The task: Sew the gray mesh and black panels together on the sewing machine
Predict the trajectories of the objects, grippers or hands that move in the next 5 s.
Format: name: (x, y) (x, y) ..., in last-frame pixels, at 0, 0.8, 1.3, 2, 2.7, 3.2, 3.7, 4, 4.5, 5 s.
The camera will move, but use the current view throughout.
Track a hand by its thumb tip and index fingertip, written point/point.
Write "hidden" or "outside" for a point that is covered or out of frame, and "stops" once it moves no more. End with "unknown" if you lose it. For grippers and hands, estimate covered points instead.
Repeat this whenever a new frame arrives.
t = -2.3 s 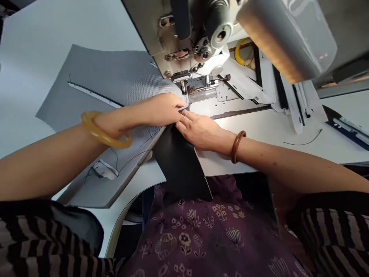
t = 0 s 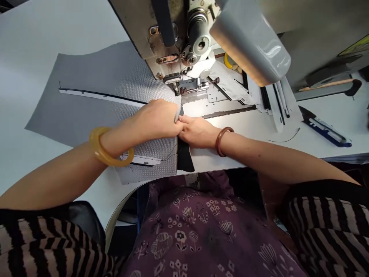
gray mesh panel: (110, 104) (115, 104) (110, 99) (115, 97) (111, 100) (107, 98) (110, 95) (113, 95) (112, 95) (108, 85)
black fabric panel: hidden (183, 155) (184, 145) (176, 145) (185, 149) (186, 148) (181, 145) (178, 143) (182, 143) (180, 130)
left hand: (176, 120)/(172, 122) (173, 121)/(176, 124) (173, 116)/(176, 116) (164, 141)/(175, 128) (180, 124)/(175, 99) (181, 124)/(175, 99) (180, 129)/(176, 113) (169, 145)/(179, 127) (173, 140)/(181, 126) (173, 126)/(177, 119)

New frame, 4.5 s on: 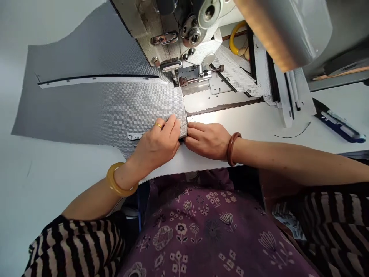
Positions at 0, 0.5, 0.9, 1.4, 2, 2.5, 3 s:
gray mesh panel: (101, 87) (98, 76) (99, 64) (102, 64) (97, 65) (92, 59) (91, 60)
black fabric panel: (182, 139) (180, 126) (176, 117) (177, 117) (179, 117) (179, 114) (178, 114)
left hand: (172, 137)/(180, 121) (172, 121)/(176, 114) (169, 116)/(176, 100) (172, 110)/(174, 108) (169, 114)/(175, 114) (173, 108)/(170, 114) (172, 106)/(172, 114)
right hand: (185, 138)/(189, 142) (182, 125)/(186, 129) (182, 116)/(183, 122) (183, 116)/(185, 122) (183, 120)/(186, 122) (183, 115)/(184, 111) (184, 116)/(184, 111)

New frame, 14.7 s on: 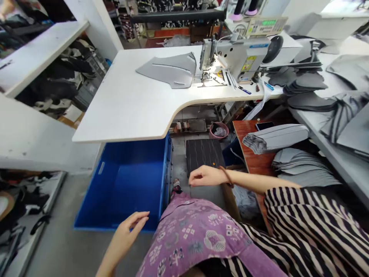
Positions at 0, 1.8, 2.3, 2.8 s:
gray mesh panel: (171, 70) (175, 80) (172, 82) (165, 79)
left hand: (146, 221)/(150, 219) (159, 124)/(158, 122) (187, 95)/(185, 93) (167, 87)/(164, 85)
right hand: (205, 184)/(205, 185) (179, 112)/(174, 112) (198, 97)/(195, 97) (184, 79)/(180, 75)

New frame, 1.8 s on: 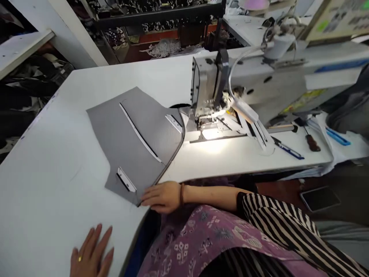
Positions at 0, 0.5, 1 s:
gray mesh panel: (138, 140) (135, 143) (118, 140)
left hand: (107, 246)/(112, 226) (167, 171)/(162, 161) (113, 174)/(111, 164)
right hand: (151, 211)/(142, 208) (188, 176)/(182, 174) (155, 147)/(146, 137)

